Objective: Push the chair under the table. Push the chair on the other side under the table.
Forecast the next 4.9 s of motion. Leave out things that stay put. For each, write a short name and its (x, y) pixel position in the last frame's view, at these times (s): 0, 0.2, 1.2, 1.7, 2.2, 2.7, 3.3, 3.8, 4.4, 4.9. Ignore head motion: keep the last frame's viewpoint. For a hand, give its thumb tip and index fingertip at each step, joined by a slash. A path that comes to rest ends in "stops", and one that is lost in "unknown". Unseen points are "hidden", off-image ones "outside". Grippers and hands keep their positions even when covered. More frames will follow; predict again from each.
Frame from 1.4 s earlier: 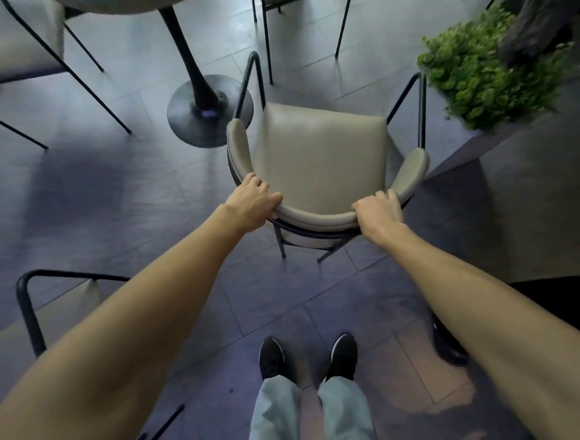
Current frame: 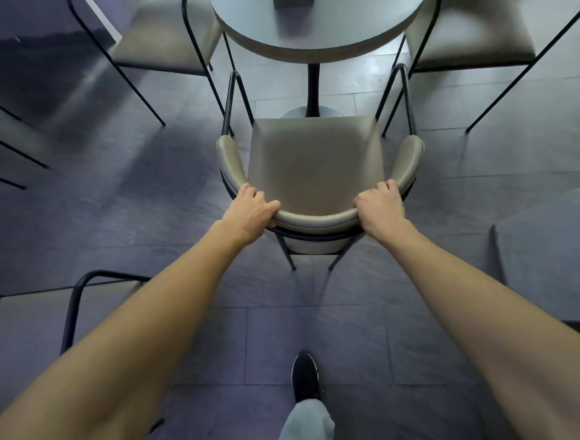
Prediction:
beige padded armchair with black metal frame: (317, 172) (315, 159) (363, 120) stops
left hand: (268, 214)/(270, 207) (263, 194)/(269, 185) (337, 128)/(324, 104) outside outside outside outside outside outside outside
right hand: (368, 206)/(362, 207) (363, 188)/(357, 190) (392, 123)/(388, 104) outside outside outside outside outside outside outside

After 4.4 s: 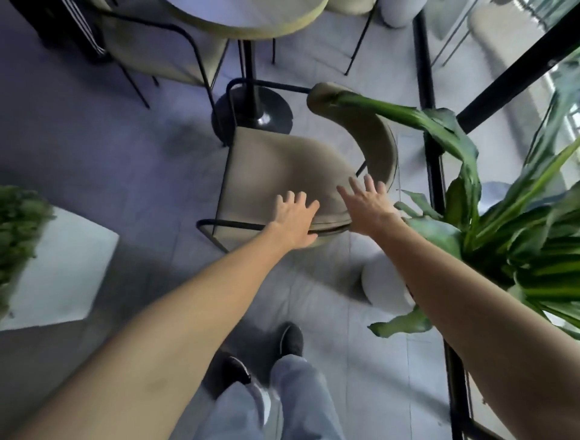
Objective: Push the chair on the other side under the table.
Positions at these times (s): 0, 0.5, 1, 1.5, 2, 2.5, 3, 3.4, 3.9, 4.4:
beige padded armchair with black metal frame: (295, 177) (295, 177) (285, 184) (250, 196) (245, 201) (250, 198) (243, 200) (252, 188) (269, 158) (281, 134)
left hand: (316, 233)/(310, 204) (314, 231)/(318, 212) (287, 235)/(295, 222) (190, 238)/(200, 229) (277, 256)/(267, 240) (273, 256)/(271, 239) (234, 267)/(243, 248) (207, 249)/(219, 233) (234, 200)/(245, 192) (261, 169)/(269, 161)
right hand: (352, 223)/(341, 187) (358, 214)/(347, 207) (337, 222)/(328, 223) (245, 247)/(245, 244) (302, 238)/(288, 210) (317, 229)/(310, 223) (290, 250)/(288, 241) (271, 247)/(269, 237) (294, 207)/(292, 199) (317, 168)/(313, 165)

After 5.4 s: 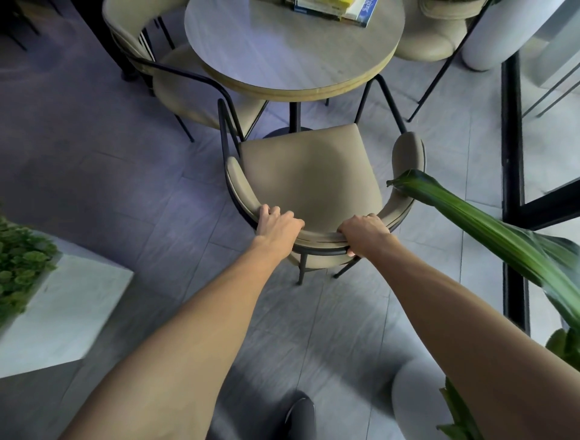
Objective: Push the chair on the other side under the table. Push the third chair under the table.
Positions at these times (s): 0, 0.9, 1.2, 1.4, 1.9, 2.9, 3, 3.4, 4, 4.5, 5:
beige padded armchair with black metal frame: (315, 184) (320, 199) stops
beige padded armchair with black metal frame: (430, 32) (430, 32) (430, 32) (430, 32) (430, 32) (430, 32) (414, 8) (407, 14) (395, 14) (379, 8) (379, 8)
left hand: (285, 237)/(297, 226) (346, 99)/(323, 85) outside outside outside outside outside outside outside outside outside
right hand: (352, 246)/(345, 236) (379, 127)/(370, 104) (429, 18)/outside outside outside outside outside outside outside outside outside

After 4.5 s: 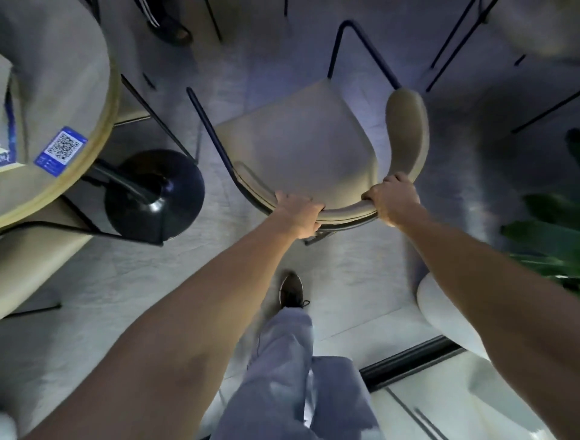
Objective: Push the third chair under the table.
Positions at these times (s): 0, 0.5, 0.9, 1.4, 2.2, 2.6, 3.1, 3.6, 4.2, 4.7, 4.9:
beige padded armchair with black metal frame: (304, 150) (304, 149) (285, 178) (250, 204) (213, 201) (217, 202) (212, 192) (195, 186) (196, 187) (204, 179) (204, 179)
left hand: (318, 221)/(314, 210) (339, 214)/(335, 204) (344, 242)/(338, 233) (297, 281)/(294, 266) (253, 272)/(250, 254) (254, 279)/(253, 257) (246, 266)/(247, 246) (225, 254)/(226, 234) (240, 243)/(227, 238) (225, 131)/(206, 140) (215, 60)/(189, 78)
right hand: (377, 200)/(364, 200) (393, 182)/(377, 184) (386, 191)/(368, 196) (349, 219)/(332, 222) (298, 200)/(289, 207) (305, 205)/(296, 211) (298, 196)/(287, 200) (274, 184)/(265, 189) (276, 182)/(263, 191) (260, 100)/(233, 108) (247, 30)/(226, 39)

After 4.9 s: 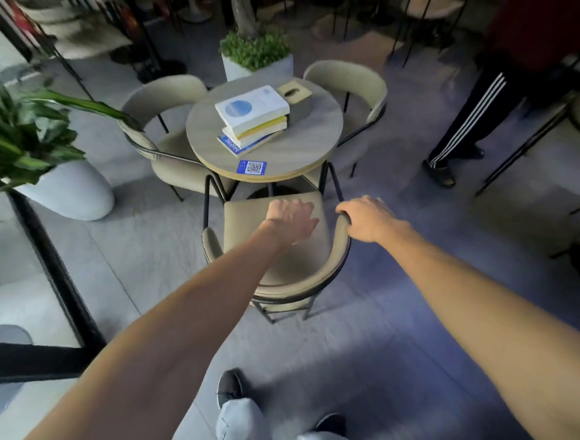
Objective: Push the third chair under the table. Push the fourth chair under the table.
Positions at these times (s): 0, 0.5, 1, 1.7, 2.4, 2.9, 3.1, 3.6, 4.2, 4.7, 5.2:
beige padded armchair with black metal frame: (349, 118) (349, 118) (349, 118) (349, 118) (349, 118) (349, 118) (349, 118) (334, 117) (330, 123) (330, 126) (328, 130)
left hand: (316, 217)/(303, 208) (350, 149)/(336, 146) (374, 77)/(360, 77) (365, 41)/(356, 47) (336, 39)/(330, 48) (367, 53)/(364, 64) (376, 60)/(374, 71) (374, 74)/(374, 89) (377, 71)/(376, 88) (381, 70)/(380, 86) (382, 70)/(381, 86)
right hand: (348, 223)/(339, 214) (382, 155)/(367, 144) (424, 72)/(410, 69) (397, 17)/(386, 18) (338, 16)/(328, 21) (355, 40)/(350, 48) (361, 49)/(356, 58) (362, 68)/(358, 78) (362, 73)/(361, 80) (366, 72)/(364, 79) (367, 70)/(366, 77)

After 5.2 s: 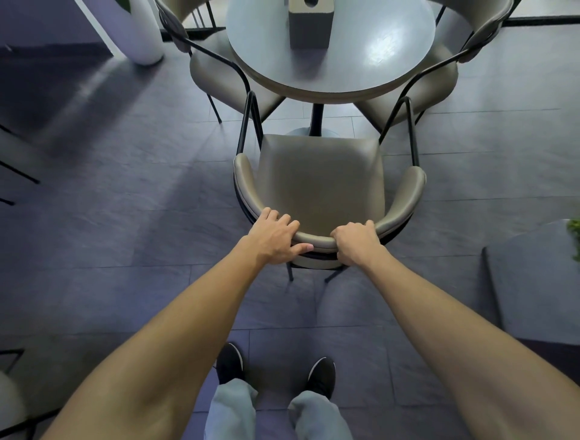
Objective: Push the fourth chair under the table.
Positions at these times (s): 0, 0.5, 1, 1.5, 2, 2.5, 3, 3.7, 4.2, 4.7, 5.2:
beige padded armchair with black metal frame: (324, 188) (402, 132) stops
beige padded armchair with black metal frame: (437, 73) (437, 73) (437, 73) (437, 73) (437, 73) (437, 73) (437, 73) (437, 73) (437, 73) (403, 58) (409, 57)
left hand: (310, 245)/(288, 231) (365, 186)/(346, 172) (482, 48)/(454, 38) outside outside outside outside outside outside outside outside
right hand: (346, 247)/(337, 245) (382, 201)/(378, 180) (508, 74)/(492, 61) outside outside outside outside outside outside outside outside

